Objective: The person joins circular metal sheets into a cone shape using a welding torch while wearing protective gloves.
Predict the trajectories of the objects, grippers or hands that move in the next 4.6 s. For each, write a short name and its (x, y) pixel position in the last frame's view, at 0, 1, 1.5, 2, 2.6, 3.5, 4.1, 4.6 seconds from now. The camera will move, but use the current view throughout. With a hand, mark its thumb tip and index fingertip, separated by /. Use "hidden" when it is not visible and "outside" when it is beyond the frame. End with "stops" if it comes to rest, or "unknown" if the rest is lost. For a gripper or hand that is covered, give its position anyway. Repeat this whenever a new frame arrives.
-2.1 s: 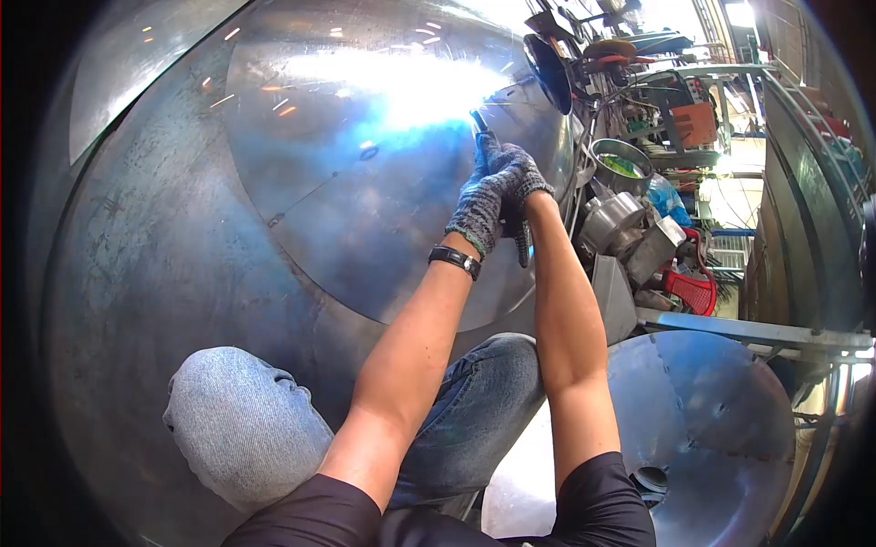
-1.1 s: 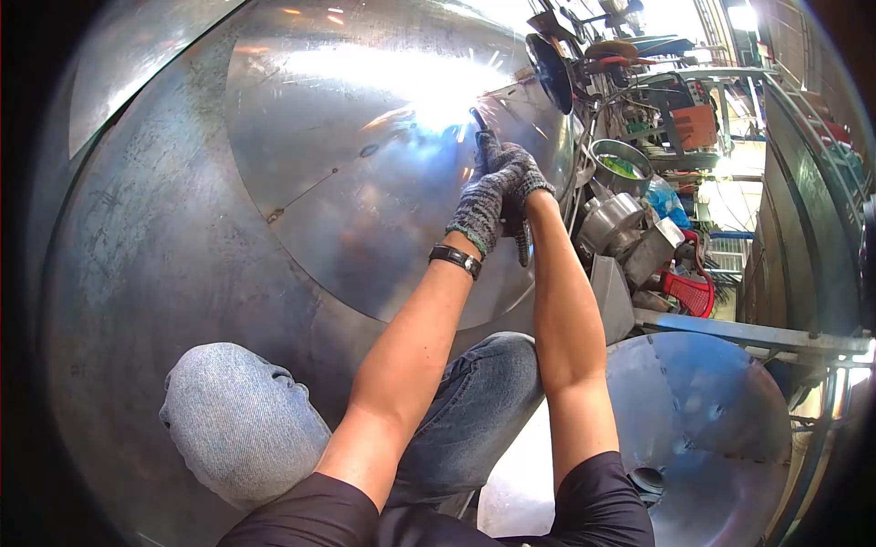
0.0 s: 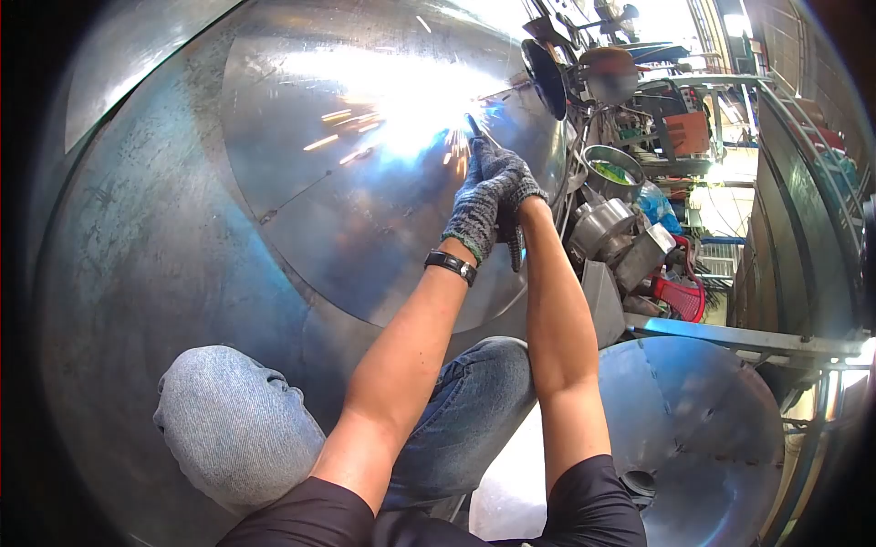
black welding torch: (480, 145) (478, 147) (481, 146) (480, 151) (460, 176) (414, 168) (404, 190) (405, 190)
left hand: (513, 169)/(496, 153) (510, 172)/(494, 156) (508, 170)/(491, 161) (496, 168)/(500, 168) (485, 186)/(497, 194) (429, 183)/(452, 183) (419, 196)/(441, 198) (421, 198)/(442, 197)
right hand: (475, 143)/(486, 165) (472, 145)/(483, 166) (475, 140)/(484, 165) (469, 149)/(474, 156) (451, 179)/(458, 185) (416, 202)/(415, 165) (403, 217)/(409, 191) (402, 200)/(424, 205)

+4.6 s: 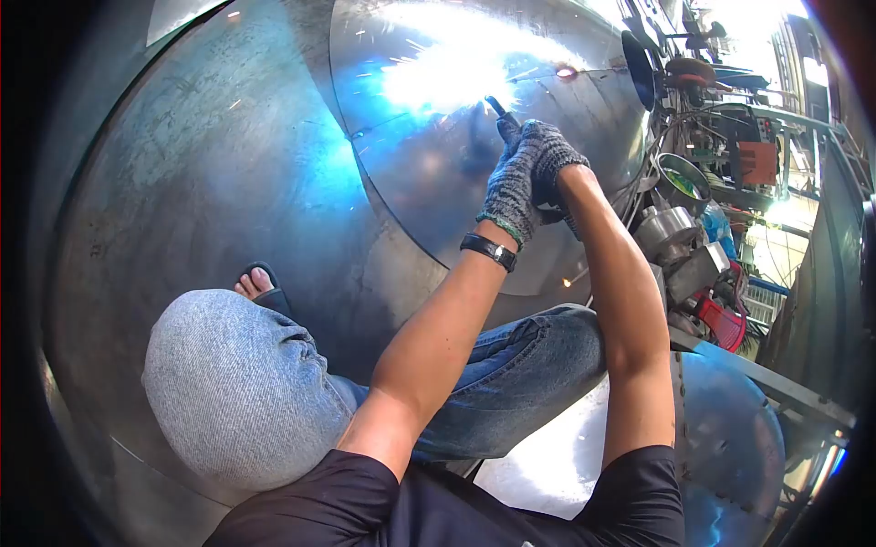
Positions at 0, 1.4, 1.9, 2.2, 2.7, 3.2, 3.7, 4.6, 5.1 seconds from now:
right hand: (505, 135)/(521, 148) (509, 161)/(497, 114) (507, 154)/(505, 122) (493, 142)/(500, 115) (497, 153)/(514, 138) (497, 132)/(520, 146) (503, 143)/(500, 110) (496, 149)/(504, 124) (490, 143)/(511, 136)

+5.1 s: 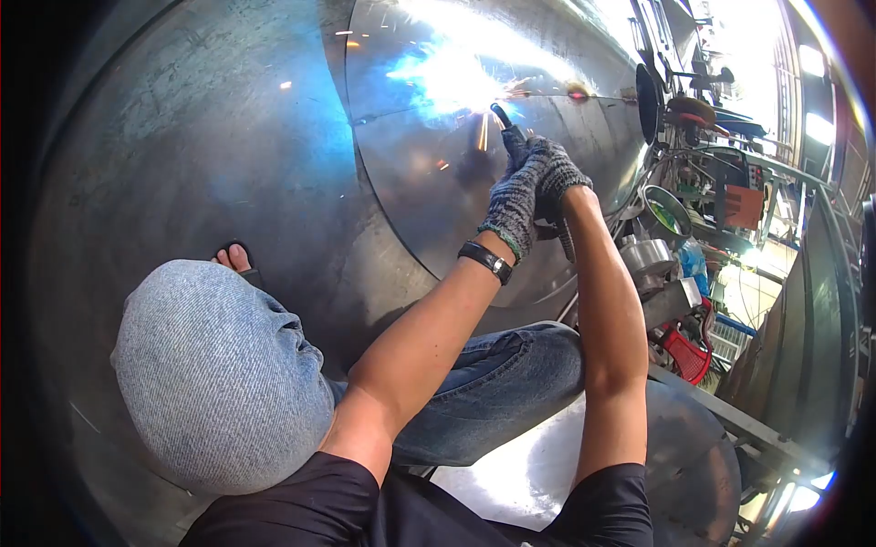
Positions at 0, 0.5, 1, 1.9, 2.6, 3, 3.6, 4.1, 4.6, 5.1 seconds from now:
right hand: (499, 153)/(518, 148) (507, 158)/(526, 158) (502, 165)/(521, 160) (507, 172)/(521, 160) (495, 167)/(518, 157) (500, 166)/(513, 148) (502, 163)/(520, 157) (503, 157)/(520, 160) (492, 156)/(510, 153) (498, 146)/(518, 156)

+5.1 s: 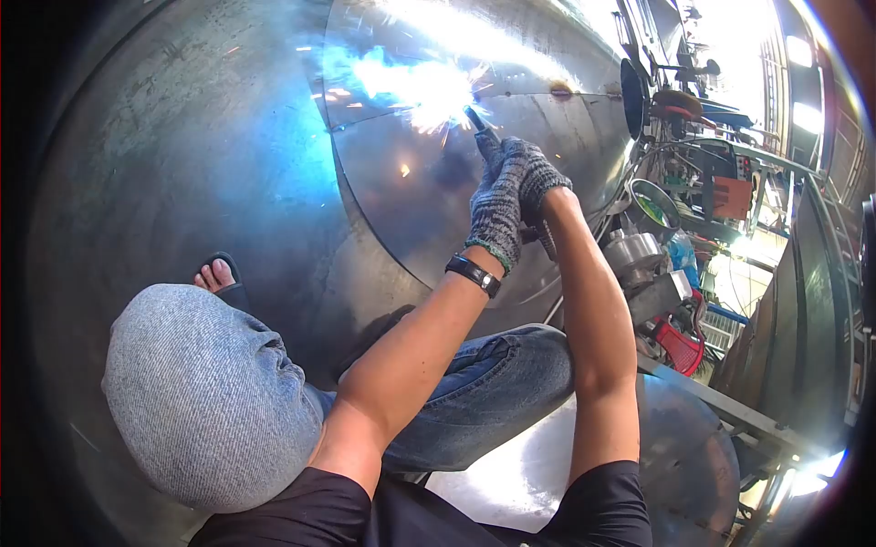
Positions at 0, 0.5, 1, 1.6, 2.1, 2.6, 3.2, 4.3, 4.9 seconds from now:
black welding torch: (489, 141) (487, 141) (404, 145) (398, 150) stops
left hand: (515, 154)/(514, 162) (513, 147)/(511, 155) (424, 145)/(434, 140) (420, 155)/(432, 149) (418, 152)/(429, 146) (425, 150)/(434, 148) (423, 148)/(429, 146) stops
right hand: (479, 150)/(500, 158) (483, 162)/(494, 157) (403, 156)/(424, 151) (399, 158)/(419, 163) (399, 161)/(409, 158) (394, 158)/(414, 157) (392, 159)/(415, 160) (393, 163)/(417, 160) (397, 166)/(418, 161)

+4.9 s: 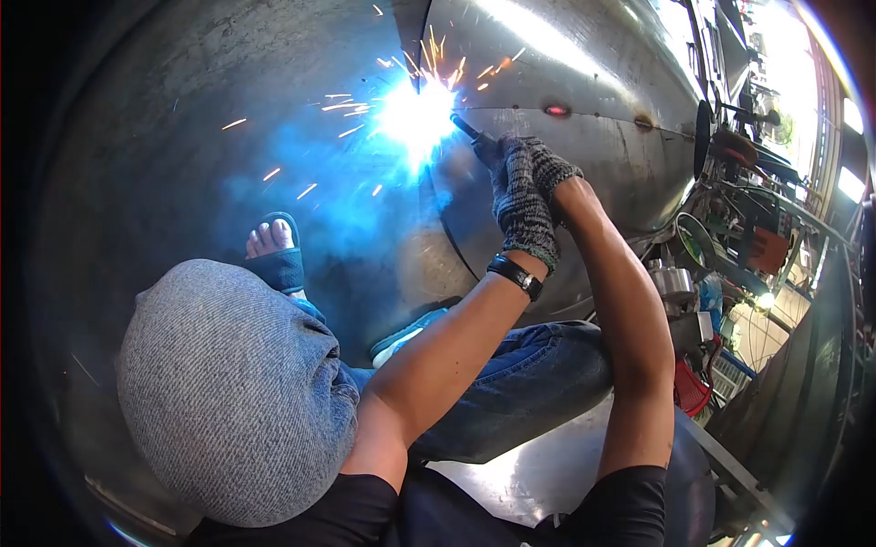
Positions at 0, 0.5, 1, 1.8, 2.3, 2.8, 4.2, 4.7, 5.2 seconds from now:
right hand: (488, 165)/(505, 163) (486, 161)/(501, 161) (478, 151)/(497, 156) (479, 149)/(498, 154) (481, 150)/(499, 155) (482, 161)/(497, 163) (481, 159)/(494, 158) (490, 169)/(498, 163) (487, 170)/(498, 165)

